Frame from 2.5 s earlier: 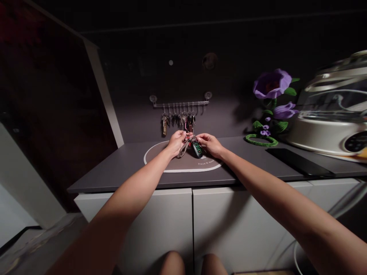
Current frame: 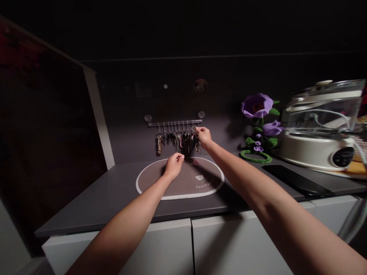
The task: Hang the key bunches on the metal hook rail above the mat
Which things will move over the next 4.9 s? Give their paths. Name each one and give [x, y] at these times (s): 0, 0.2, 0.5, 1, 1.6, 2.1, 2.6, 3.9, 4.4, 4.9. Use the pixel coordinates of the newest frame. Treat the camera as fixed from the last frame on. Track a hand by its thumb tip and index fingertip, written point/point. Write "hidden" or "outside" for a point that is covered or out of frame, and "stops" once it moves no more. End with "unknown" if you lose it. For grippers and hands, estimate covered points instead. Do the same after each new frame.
small key bunch with red tag: [195, 163] [195, 163] [195, 163] [195, 163] [195, 163] [195, 163] [192, 164] [195, 155] [203, 136] [202, 136]
right hand: [194, 126]/[196, 131] [194, 125]/[194, 130] [195, 127]/[195, 131] [195, 130]/[194, 132] [197, 142]/[195, 141] [192, 162]/[193, 163] [192, 164]/[193, 165] [194, 147]/[196, 149] [201, 128]/[203, 131] unknown

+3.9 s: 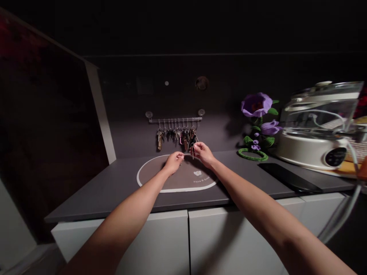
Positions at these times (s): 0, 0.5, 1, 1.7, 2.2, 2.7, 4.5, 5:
key bunch with green-black fob and cord loop: [194, 138] [194, 138] [194, 138] [194, 138] [194, 138] [194, 138] [184, 135] [184, 144]
small key bunch with red tag: [194, 152] [203, 134] [201, 134] [199, 134] [199, 134] [199, 134] [198, 128] [194, 113]
key bunch with brown leather fob: [186, 143] [186, 143] [186, 143] [186, 143] [186, 143] [186, 143] [179, 140] [175, 151]
left hand: [184, 157]/[185, 156] [184, 157]/[184, 157] [184, 157]/[184, 157] [184, 157]/[183, 153] [183, 158]/[167, 135] [173, 176]/[159, 147] unknown
right hand: [193, 144]/[195, 146] [201, 126]/[202, 128] unknown

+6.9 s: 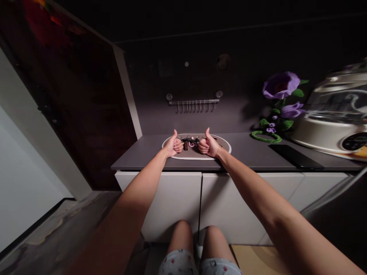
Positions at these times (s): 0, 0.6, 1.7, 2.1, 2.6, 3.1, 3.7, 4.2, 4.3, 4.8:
left hand: [175, 129]/[174, 144] [180, 124]/[178, 129] [176, 143]/[177, 141] [179, 138]/[178, 138] [176, 129]/[175, 130] [175, 127]/[174, 128] [175, 129]/[174, 131] [180, 131]/[180, 132] [180, 132]/[180, 132] [178, 128]/[178, 130]
right hand: [208, 128]/[208, 144] [188, 124]/[188, 131] [181, 136]/[181, 137] [181, 135]/[180, 136] [183, 131]/[181, 128] [180, 131]/[180, 130] stops

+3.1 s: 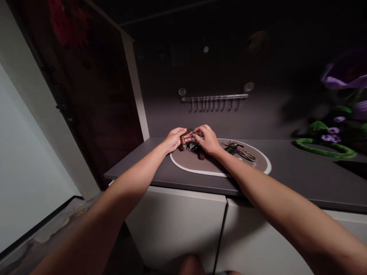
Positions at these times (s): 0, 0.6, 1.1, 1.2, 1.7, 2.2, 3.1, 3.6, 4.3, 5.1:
key bunch with long bronze charm: [184, 141] [184, 140] [188, 143] [188, 143] [189, 141] [190, 119] stops
left hand: [187, 129]/[186, 130] [187, 131]/[186, 133] [195, 134]/[194, 135] [195, 135]/[194, 136] [192, 130]/[191, 132] [184, 130]/[185, 135] [182, 132]/[184, 135] [182, 133]/[185, 135] [185, 141]/[188, 141] [184, 146]/[187, 147]
right hand: [194, 134]/[193, 133] [196, 131]/[195, 133] [196, 131]/[194, 133] [195, 131]/[194, 133] [194, 131]/[196, 133] [193, 106]/[195, 110] [195, 110]/[194, 110] [196, 115]/[196, 112] [194, 140]/[192, 141] [193, 142]/[192, 143]

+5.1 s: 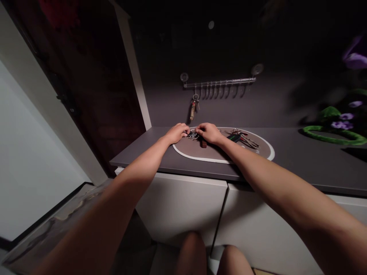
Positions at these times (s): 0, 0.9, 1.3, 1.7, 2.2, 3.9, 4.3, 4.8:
small key bunch with black-headed key: hidden [192, 133] [194, 131] [198, 128] [203, 121] [200, 102] stops
left hand: [187, 135]/[189, 135] [191, 126]/[191, 127] [194, 125]/[192, 125] [198, 121]/[196, 122] [195, 117]/[195, 122] [195, 121]/[195, 126] [194, 121]/[195, 125] [192, 125]/[194, 126]
right hand: [196, 130]/[195, 132] [195, 130]/[194, 130] [196, 127]/[196, 129] [200, 122]/[199, 124] [206, 117]/[205, 120] [204, 95]/[201, 97] [204, 103]/[203, 102] [202, 121]/[201, 121]

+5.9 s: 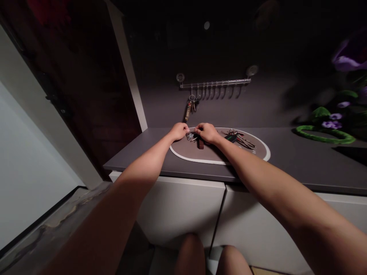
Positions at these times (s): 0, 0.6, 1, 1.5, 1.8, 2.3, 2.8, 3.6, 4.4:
silver key bunch: [191, 137] [191, 133] [192, 131] [192, 130] [194, 128] [201, 120] [204, 101] [203, 103] [201, 104]
left hand: [189, 130]/[189, 132] [192, 125]/[192, 126] [192, 120]/[191, 122] [193, 118]/[192, 119] [195, 119]/[193, 120] [197, 123]/[197, 125] [197, 127]/[199, 130] [195, 127]/[198, 130] [192, 125]/[195, 129]
right hand: [196, 130]/[195, 131] [196, 129]/[194, 129] [194, 125]/[193, 124] [195, 122]/[194, 121] [197, 120]/[196, 120] [203, 114]/[203, 115] [209, 95]/[208, 96] [206, 98]/[206, 98] [208, 107]/[210, 105]

